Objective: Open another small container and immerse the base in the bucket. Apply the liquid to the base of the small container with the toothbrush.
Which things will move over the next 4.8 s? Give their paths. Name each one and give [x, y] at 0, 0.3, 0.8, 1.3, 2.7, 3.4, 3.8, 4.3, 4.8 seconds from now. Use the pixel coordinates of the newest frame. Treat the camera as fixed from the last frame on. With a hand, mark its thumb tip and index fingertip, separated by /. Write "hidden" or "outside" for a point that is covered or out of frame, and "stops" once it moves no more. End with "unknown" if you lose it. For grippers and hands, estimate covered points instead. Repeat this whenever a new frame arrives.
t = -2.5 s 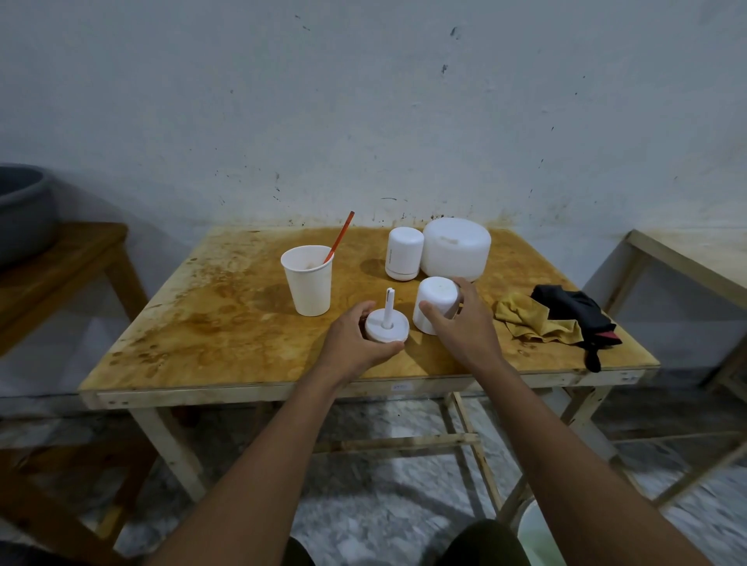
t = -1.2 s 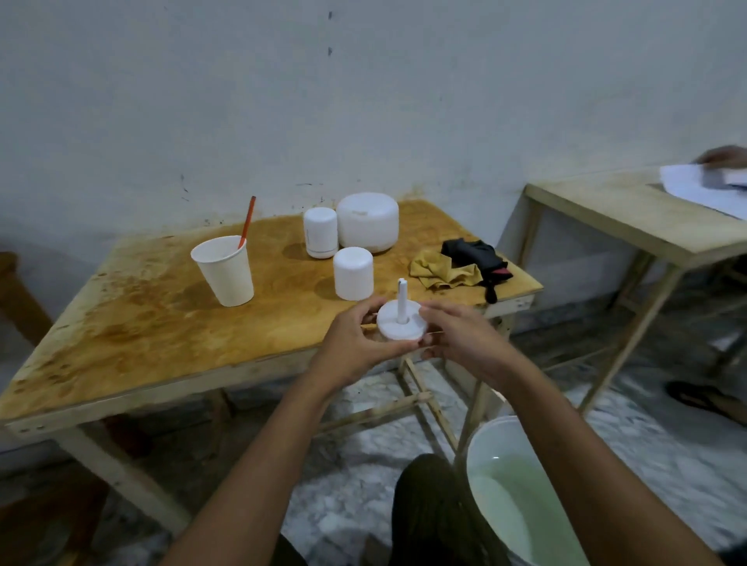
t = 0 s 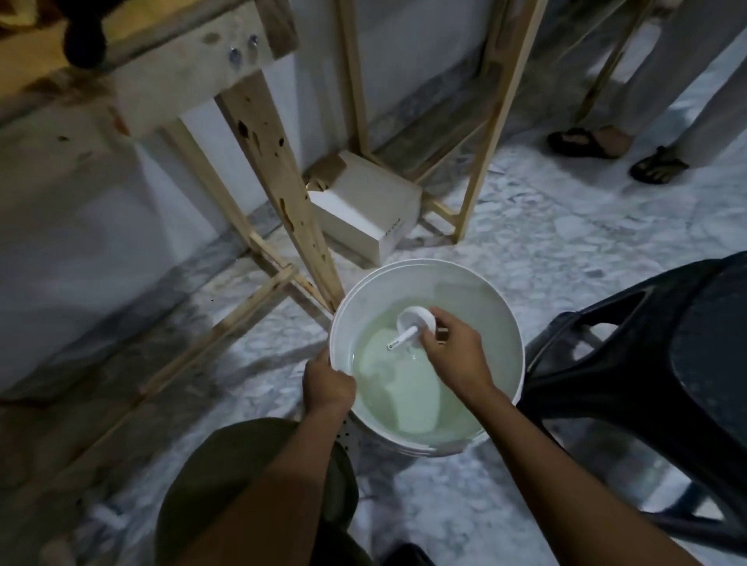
white round container base with stem: [414, 324] [413, 315] [409, 321] [412, 319] [157, 299] hidden outside outside outside
left hand: [340, 377]/[340, 354] [331, 376]/[336, 350] [333, 375]/[336, 353] [333, 374]/[335, 349] [219, 371]/[124, 254] unknown
right hand: [423, 326]/[420, 311] [420, 326]/[416, 305] [430, 327]/[423, 308] [432, 329]/[427, 307] [221, 267]/[215, 269] unknown

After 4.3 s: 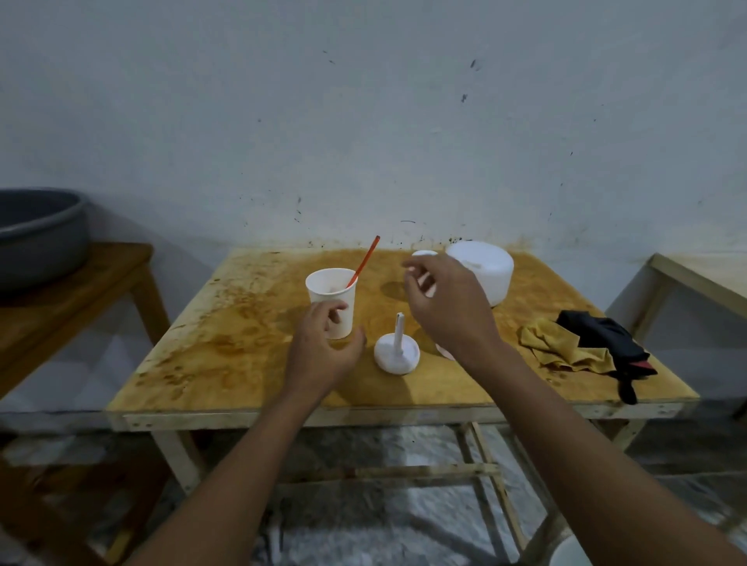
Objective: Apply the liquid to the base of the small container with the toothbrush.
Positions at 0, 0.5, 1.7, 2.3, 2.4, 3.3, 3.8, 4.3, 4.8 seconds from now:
white paper cup: [331, 300] [333, 301] [347, 296] [359, 311] [361, 313] [367, 321] [362, 312] [340, 307] [339, 308]
orange-red toothbrush: [358, 272] [348, 285] [415, 277] [441, 291] [443, 292] [443, 291] [449, 298] [452, 345] [451, 345]
left hand: [363, 327]/[345, 304] [358, 302]/[318, 280] [365, 308]/[336, 272] [362, 337]/[354, 291] [363, 340]/[356, 292] [361, 349]/[366, 299] [371, 335]/[357, 293] [362, 304]/[322, 284] [354, 319]/[305, 304]
right hand: [406, 271]/[402, 259] [341, 267]/[356, 252] [437, 274]/[440, 279] [467, 291]/[470, 298] [469, 292]/[470, 298] [468, 290]/[471, 297] [472, 298]/[472, 308] [466, 348]/[475, 364] [471, 349]/[466, 341]

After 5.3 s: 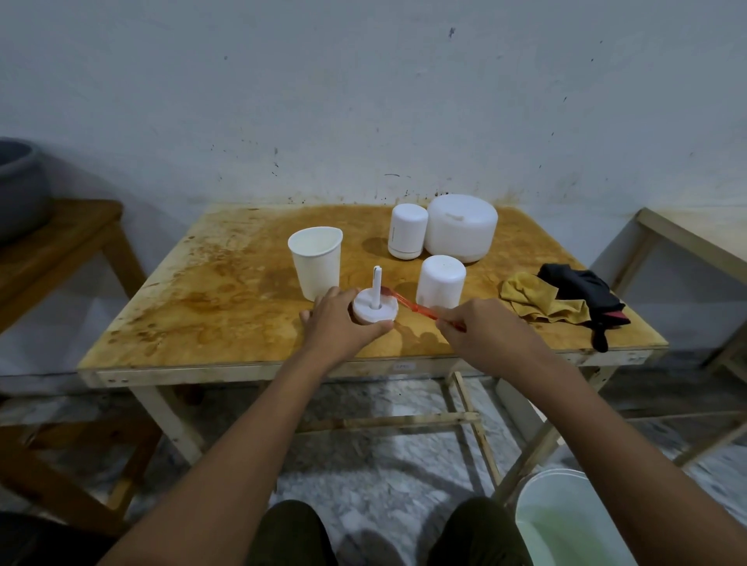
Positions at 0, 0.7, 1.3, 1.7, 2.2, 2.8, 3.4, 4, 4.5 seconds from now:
orange-red toothbrush: [420, 309] [417, 315] [425, 316] [398, 314] [426, 318] [420, 304] [421, 305] [415, 303] [430, 317]
right hand: [439, 314]/[432, 310] [435, 321]/[424, 313] [447, 317]/[434, 309] [416, 321]/[406, 315] [453, 318]/[439, 305] [447, 305]/[431, 302] [446, 308]/[443, 314] [438, 307]/[423, 296] [450, 321]/[436, 307]

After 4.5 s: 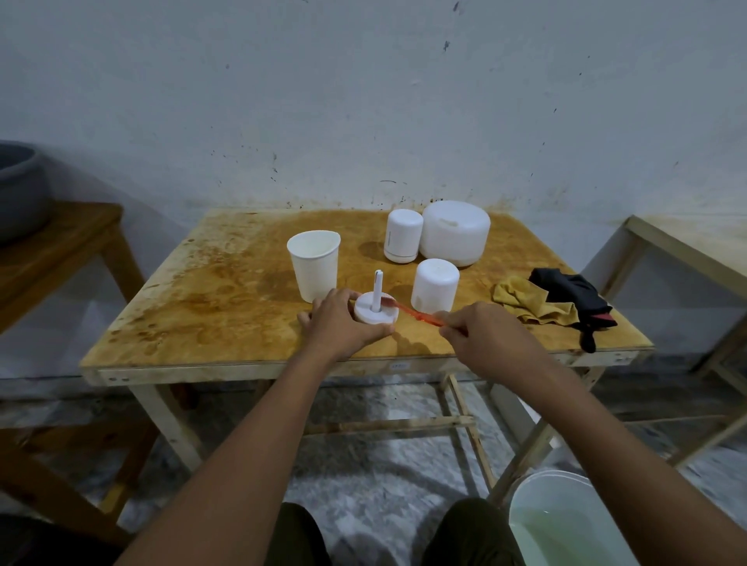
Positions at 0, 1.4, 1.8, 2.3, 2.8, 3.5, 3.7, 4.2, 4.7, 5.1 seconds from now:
orange-red toothbrush: [425, 317] [417, 327] [408, 322] [406, 331] [399, 316] [410, 304] [409, 340] [408, 328] [417, 320] [410, 310]
right hand: [443, 321]/[431, 308] [429, 329]/[417, 320] [421, 340]/[417, 319] [413, 346]/[412, 320] [402, 354]/[403, 316] [422, 323]/[412, 294] [418, 358]/[414, 334] [414, 354]/[416, 324] [426, 343]/[422, 310] [428, 348]/[418, 314]

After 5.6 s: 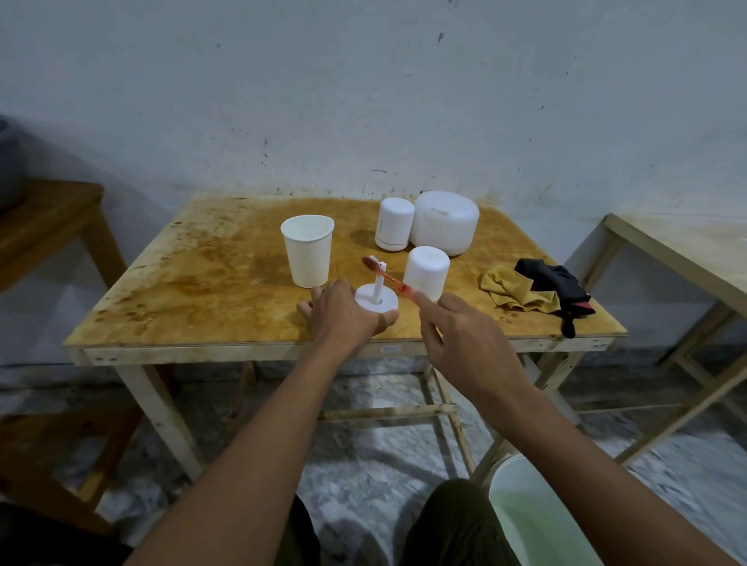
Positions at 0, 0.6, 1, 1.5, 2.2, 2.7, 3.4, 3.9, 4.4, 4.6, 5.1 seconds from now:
orange-red toothbrush: [403, 288] [415, 306] [400, 323] [416, 279] [428, 306] [424, 316] [430, 311] [428, 313] [422, 262] [388, 235] [341, 227]
left hand: [395, 305]/[354, 291] [395, 304]/[359, 295] [395, 300]/[359, 296] [388, 308]/[360, 281] [387, 306]/[362, 279] [395, 301]/[359, 286] [395, 304]/[361, 286] [392, 304]/[361, 287] [353, 262]/[338, 254] [320, 244]/[275, 216] [324, 244]/[283, 226]
right hand: [422, 321]/[410, 289] [426, 328]/[416, 295] [413, 338]/[401, 319] [440, 286]/[428, 299] [441, 312]/[425, 294] [435, 319]/[424, 302] [442, 317]/[428, 303] [446, 319]/[434, 307] [449, 275]/[441, 269] [412, 239]/[405, 238] [342, 216]/[351, 219]

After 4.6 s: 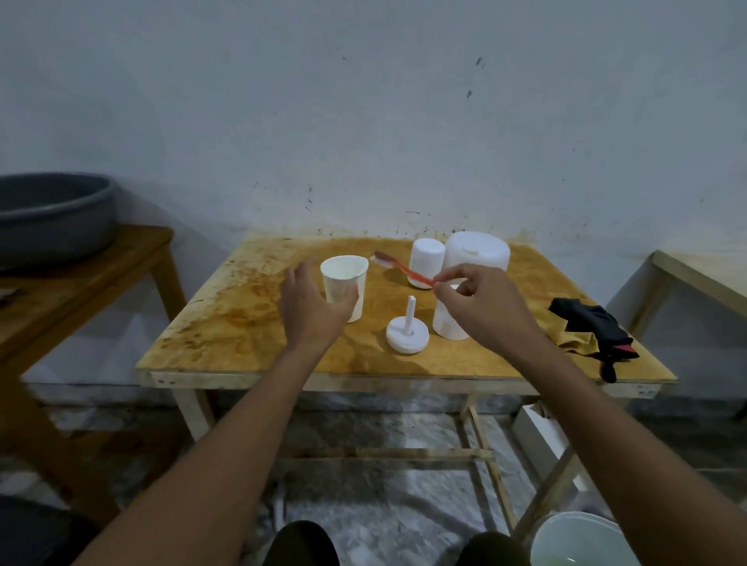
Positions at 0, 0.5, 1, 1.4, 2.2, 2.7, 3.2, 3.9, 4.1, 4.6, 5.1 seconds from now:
white round container base with stem: [407, 334] [407, 334] [407, 334] [407, 334] [407, 334] [407, 333] [427, 332] [623, 474] [654, 543] outside outside
orange-red toothbrush: [417, 277] [374, 268] [359, 271] [363, 259] [367, 260] [367, 260] [367, 260] [367, 260] hidden hidden hidden
left hand: [355, 283]/[316, 258] [358, 283]/[322, 266] [359, 288]/[321, 266] [359, 288]/[323, 265] [355, 299]/[315, 291] [390, 324]/[391, 326] [407, 322]/[409, 320] [603, 457]/[609, 449] [624, 521]/[629, 511] [571, 557]/[550, 544] outside/[528, 565]
right hand: [439, 280]/[433, 279] [375, 258]/[383, 261] [356, 256]/[368, 253] [364, 246]/[369, 227] [427, 274]/[422, 266] [429, 328]/[421, 337] [450, 333]/[440, 336] [657, 484]/[646, 485] [684, 559]/[681, 560] outside outside

